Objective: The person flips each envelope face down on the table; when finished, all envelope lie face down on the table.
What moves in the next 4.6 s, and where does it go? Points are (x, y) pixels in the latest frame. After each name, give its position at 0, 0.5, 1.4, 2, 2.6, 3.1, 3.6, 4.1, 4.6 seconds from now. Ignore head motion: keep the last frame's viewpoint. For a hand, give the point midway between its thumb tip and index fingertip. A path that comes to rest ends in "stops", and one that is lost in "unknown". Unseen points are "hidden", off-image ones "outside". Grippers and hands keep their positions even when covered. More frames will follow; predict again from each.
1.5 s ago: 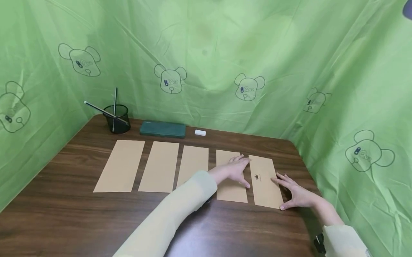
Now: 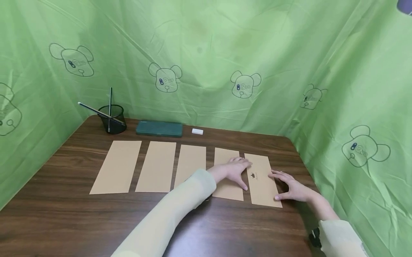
brown paper envelope: (262, 180) (262, 180) (262, 180) (263, 179) (263, 179) (264, 176) (265, 174) stops
left hand: (250, 177) (251, 182) (246, 190) unknown
right hand: (273, 187) (268, 165) (264, 164) (266, 158) (268, 162) (268, 158) (263, 159) (258, 158) (259, 158)

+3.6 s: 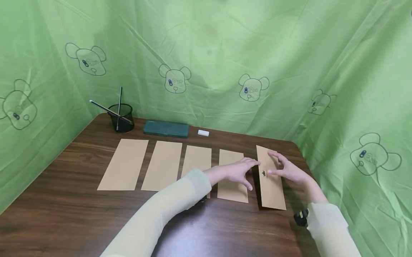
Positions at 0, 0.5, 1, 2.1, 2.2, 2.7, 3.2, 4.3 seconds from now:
brown paper envelope: (271, 178) (269, 176) (271, 175) (276, 170) (278, 170) (278, 173) (268, 180) (268, 182)
right hand: (269, 162) (264, 162) (265, 161) (279, 152) (281, 152) (283, 157) (278, 169) (273, 173)

